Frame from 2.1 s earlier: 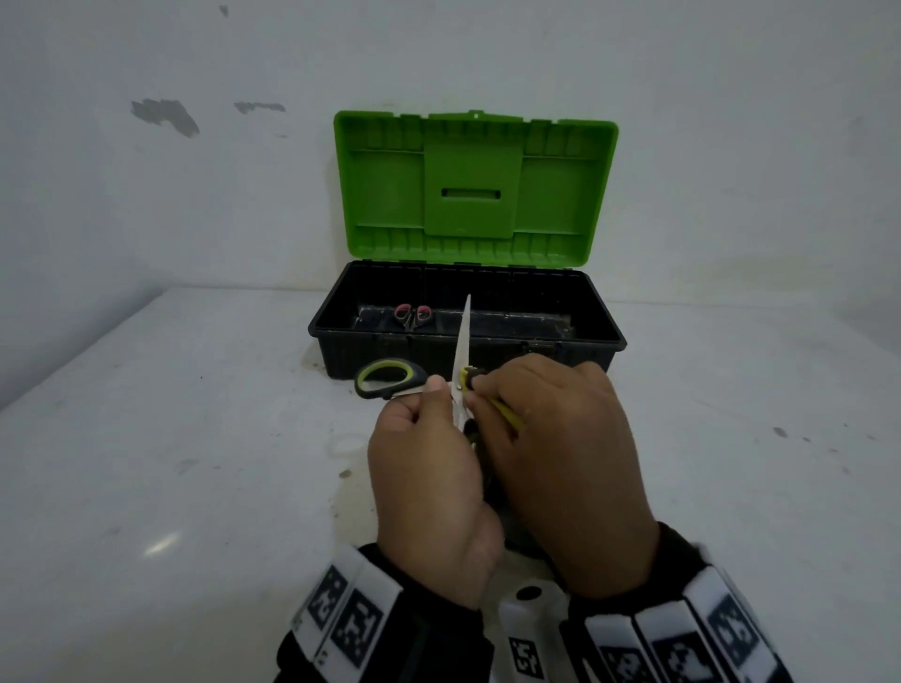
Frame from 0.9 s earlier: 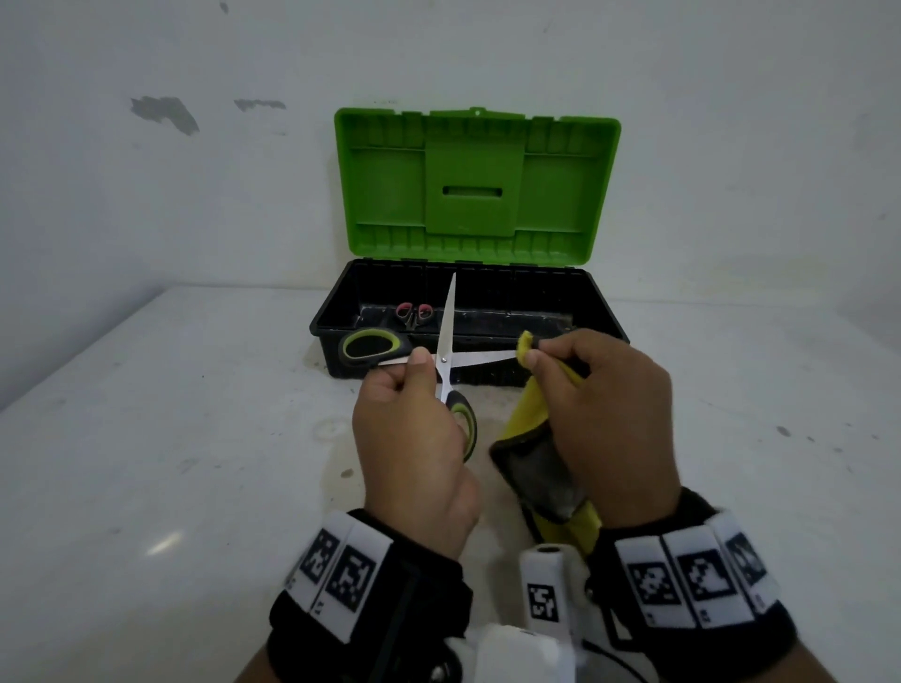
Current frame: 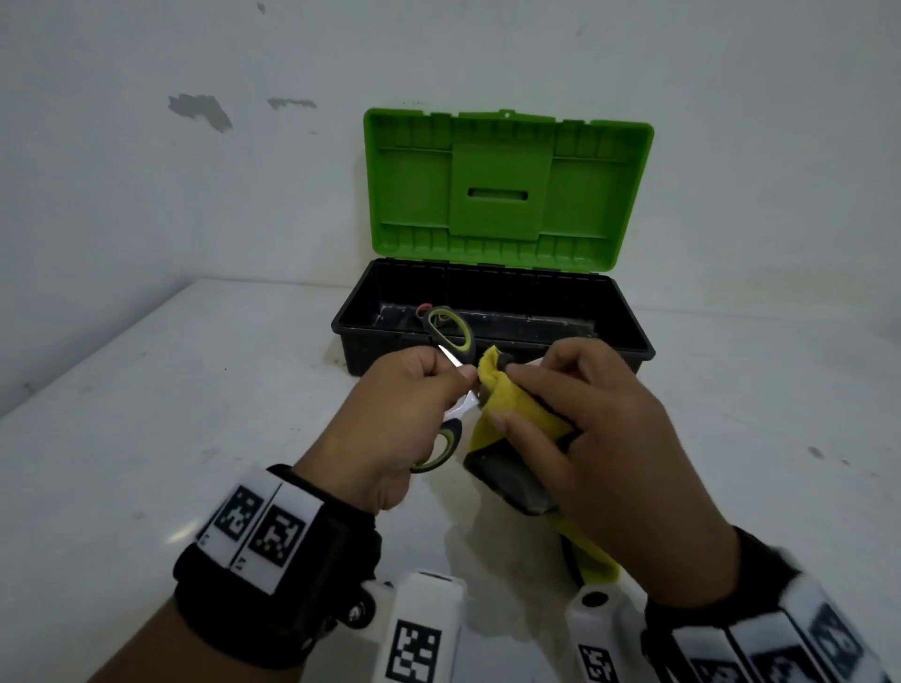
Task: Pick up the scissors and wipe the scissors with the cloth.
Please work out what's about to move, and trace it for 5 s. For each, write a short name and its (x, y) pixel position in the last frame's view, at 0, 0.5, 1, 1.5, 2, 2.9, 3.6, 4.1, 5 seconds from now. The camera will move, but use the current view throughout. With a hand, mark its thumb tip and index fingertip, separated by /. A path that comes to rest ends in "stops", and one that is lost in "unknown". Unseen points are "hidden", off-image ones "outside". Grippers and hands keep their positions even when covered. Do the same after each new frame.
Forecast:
scissors with grey and lime handles: (470, 393) (490, 398) (486, 395) (482, 372) (488, 388) (496, 383) (456, 387) (446, 376) (466, 380)
yellow and grey cloth: (515, 453) (529, 467) (517, 454) (511, 434) (520, 459) (551, 460) (615, 449) (573, 433) (512, 465)
left hand: (472, 366)/(458, 397) (482, 365)/(462, 405) (484, 360)/(470, 400) (487, 349)/(476, 394) (482, 356)/(471, 399) (486, 354)/(463, 392) (437, 355)/(432, 394) (431, 348)/(423, 388) (462, 348)/(457, 399)
right hand: (503, 421)/(505, 376) (526, 386)/(531, 390) (510, 364)/(524, 385) (504, 353)/(521, 379) (524, 348)/(542, 374) (529, 348)/(548, 366) (635, 320)/(648, 325) (589, 342)/(561, 332) (494, 378)/(496, 363)

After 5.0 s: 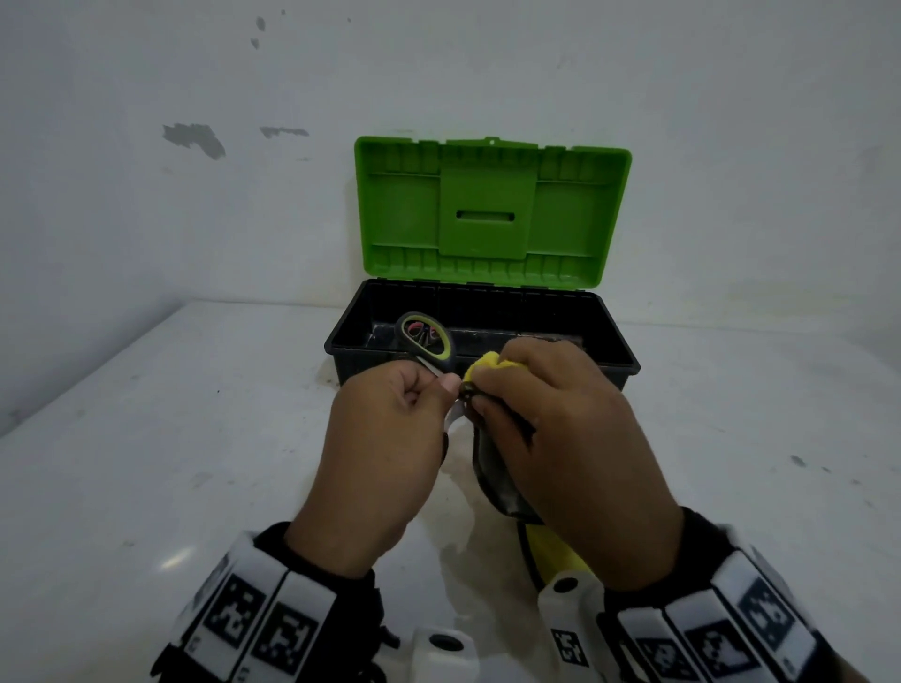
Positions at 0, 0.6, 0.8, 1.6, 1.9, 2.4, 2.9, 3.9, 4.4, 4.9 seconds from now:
scissors with grey and lime handles: (458, 397) (462, 397) (457, 396) (459, 404) (464, 402) (457, 389) (441, 393) (449, 406) (460, 442) (459, 444)
yellow and grey cloth: (504, 479) (527, 470) (514, 470) (527, 478) (522, 486) (504, 511) (572, 460) (603, 501) (537, 469) (536, 512)
left hand: (453, 367)/(450, 416) (448, 365)/(440, 415) (445, 365)/(443, 410) (452, 377)/(446, 417) (457, 380)/(450, 418) (453, 381)/(445, 413) (423, 369)/(430, 408) (436, 377)/(439, 416) (452, 407)/(443, 443) (466, 414)/(451, 447)
right hand: (485, 395)/(486, 380) (519, 379)/(511, 375) (510, 384)/(503, 379) (509, 381)/(497, 377) (512, 381)/(501, 384) (480, 392)/(461, 383) (572, 348)/(553, 335) (592, 408)/(574, 400) (515, 382)/(519, 357) (487, 471)/(477, 440)

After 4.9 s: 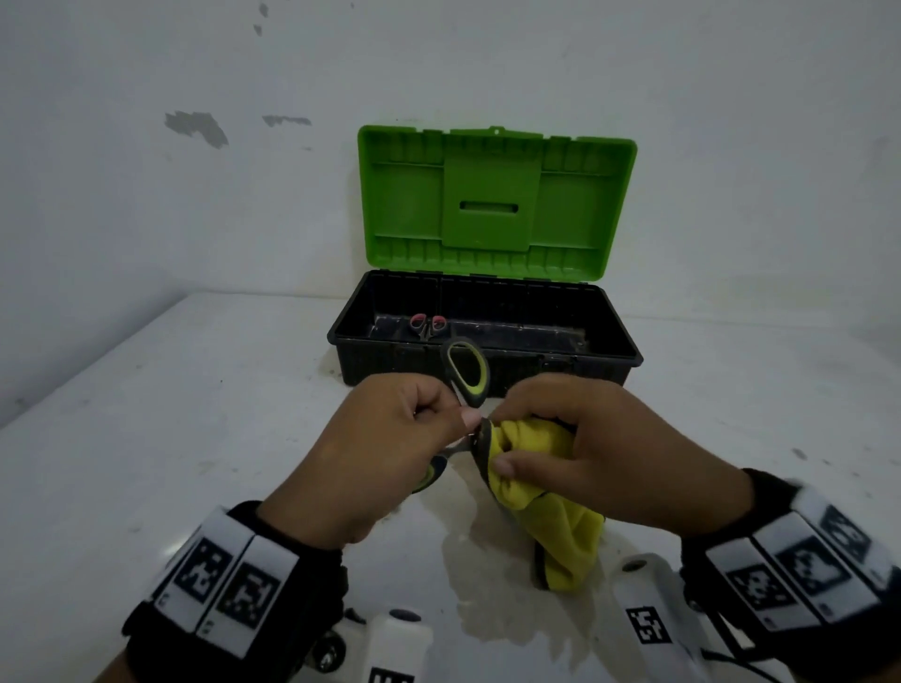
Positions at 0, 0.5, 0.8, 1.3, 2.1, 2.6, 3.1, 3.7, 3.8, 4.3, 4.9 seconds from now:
scissors with grey and lime handles: (470, 437) (472, 454) (469, 462) (444, 398) (488, 410) (478, 413) (408, 380) (427, 348) (441, 349) (450, 354) (465, 356)
yellow and grey cloth: (549, 504) (547, 513) (576, 514) (569, 447) (511, 486) (528, 491) (595, 496) (651, 471) stops
left hand: (477, 407)/(462, 440) (474, 425)/(463, 451) (466, 430)/(460, 457) (428, 380)/(438, 407) (473, 396)/(490, 412) (453, 387)/(467, 408) (381, 362)/(399, 379) (405, 345)/(417, 350) (418, 346)/(429, 353) (432, 354)/(437, 357) (435, 401)/(439, 392)
right hand: (499, 463)/(488, 433) (500, 451)/(495, 466) (547, 452)/(550, 474) (593, 353)/(571, 372) (486, 421)/(505, 451) (519, 430)/(513, 458) (606, 431)/(595, 446) (563, 425)/(557, 416) (508, 415)/(508, 425) (476, 403)/(471, 415) (497, 400)/(487, 402)

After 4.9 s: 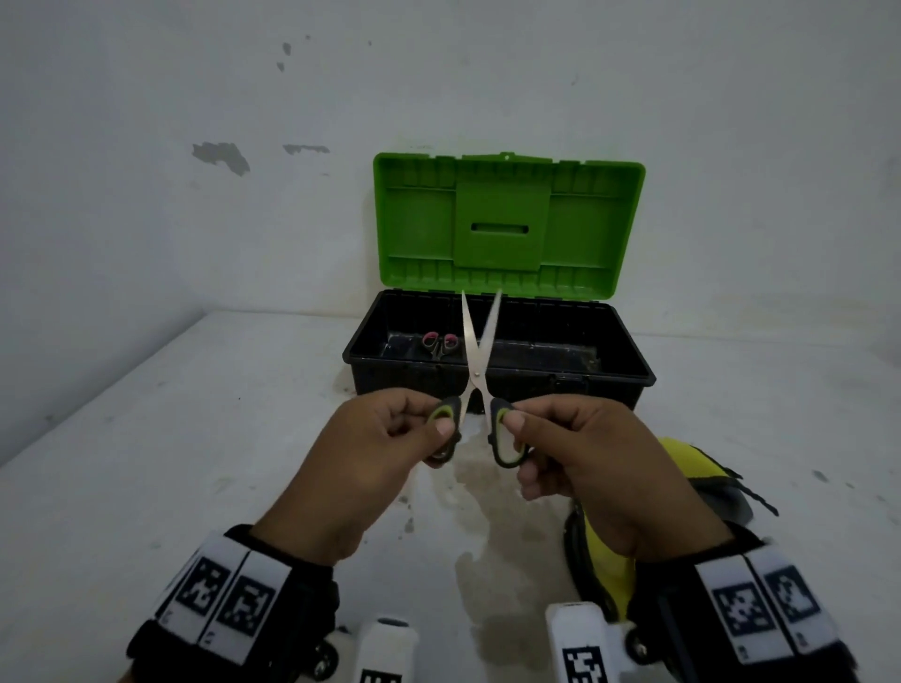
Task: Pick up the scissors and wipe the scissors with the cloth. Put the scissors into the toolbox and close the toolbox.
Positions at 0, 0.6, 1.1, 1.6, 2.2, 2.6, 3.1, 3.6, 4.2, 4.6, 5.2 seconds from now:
scissors with grey and lime handles: (477, 376) (470, 370) (502, 440) hidden hidden hidden (496, 365) (496, 365) (496, 365) (496, 365) hidden
green toolbox lid: (503, 227) (503, 227) (503, 227) (503, 227) (503, 227) (503, 227) (503, 227) (503, 227) (499, 225) (498, 232) (492, 317)
left hand: (448, 420)/(453, 411) (437, 423)/(441, 415) (438, 413)/(434, 412) unknown
right hand: (510, 419)/(500, 421) (527, 391)/(506, 413) (544, 459)/(522, 486) unknown

